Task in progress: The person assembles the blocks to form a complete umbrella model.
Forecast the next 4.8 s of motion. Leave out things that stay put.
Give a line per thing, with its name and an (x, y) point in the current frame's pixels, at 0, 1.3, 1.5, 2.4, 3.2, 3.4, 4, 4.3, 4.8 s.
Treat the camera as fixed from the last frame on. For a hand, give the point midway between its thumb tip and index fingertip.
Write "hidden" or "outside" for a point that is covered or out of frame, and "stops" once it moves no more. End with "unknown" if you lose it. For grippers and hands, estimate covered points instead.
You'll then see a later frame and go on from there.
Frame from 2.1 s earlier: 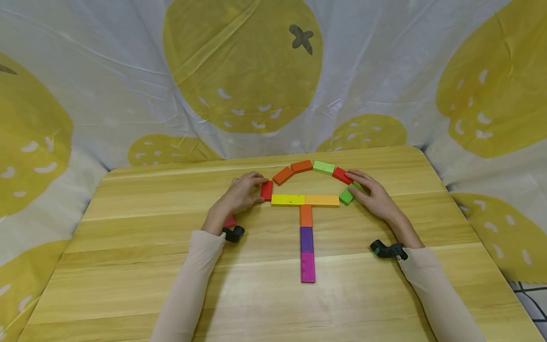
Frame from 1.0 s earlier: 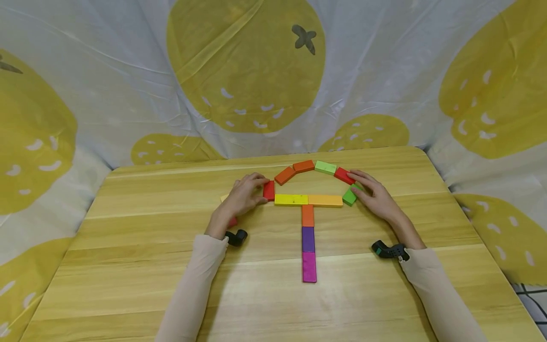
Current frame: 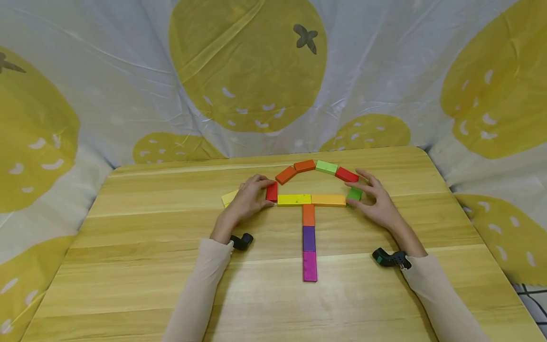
left hand: (269, 193) (271, 193) (271, 192) (272, 192) (269, 191) (269, 191) (292, 210) (305, 243) (306, 250)
right hand: (342, 193) (351, 196) (352, 195) (351, 194) (352, 187) (350, 183) stops

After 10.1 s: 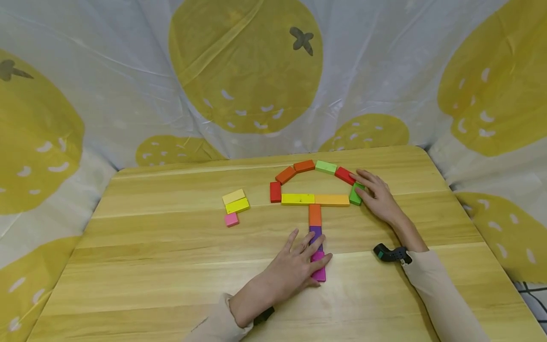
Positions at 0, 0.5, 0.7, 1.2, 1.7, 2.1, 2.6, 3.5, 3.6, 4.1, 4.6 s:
short bright yellow block: (237, 205) (237, 205) (237, 205) (237, 205) (239, 205) (239, 206) (240, 206) (288, 256) (294, 270) (305, 291) (302, 289)
left hand: (321, 271) (271, 215) (247, 202) (235, 204) (237, 207) (238, 207) (239, 207) (288, 260) (294, 275) (306, 298) (296, 295)

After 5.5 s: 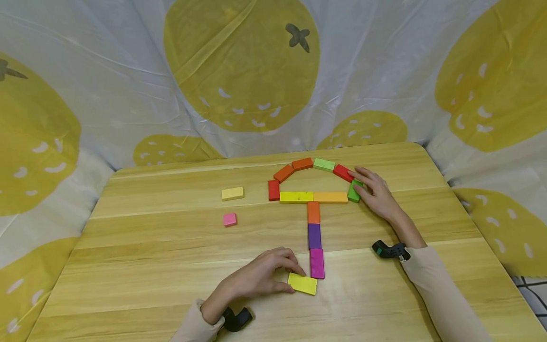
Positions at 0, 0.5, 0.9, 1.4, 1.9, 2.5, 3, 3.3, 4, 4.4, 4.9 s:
pale yellow block: (232, 193) (232, 193) (232, 193) (232, 193) (232, 193) (232, 193) (230, 193) (241, 208) (275, 260) (278, 267) (278, 267)
left hand: (294, 288) (293, 287) (292, 280) (238, 200) (223, 192) (225, 194) (224, 197) (236, 211) (269, 264) (273, 271) (277, 275)

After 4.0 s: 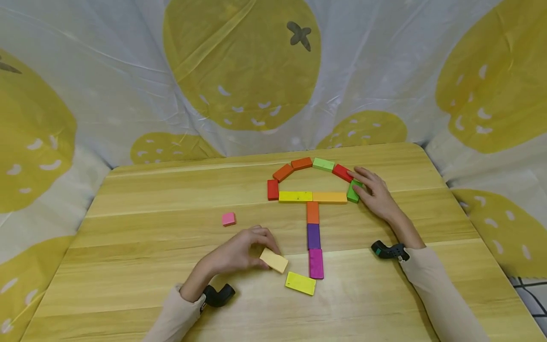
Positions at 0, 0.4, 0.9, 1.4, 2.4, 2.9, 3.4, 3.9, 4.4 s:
small pink block: (229, 219) (229, 219) (229, 219) (229, 219) (229, 218) (231, 223) (234, 229) (255, 245) (260, 255)
left hand: (268, 264) (272, 272) (276, 275) (277, 274) (224, 218) (227, 226) (228, 232) (249, 247) (255, 258)

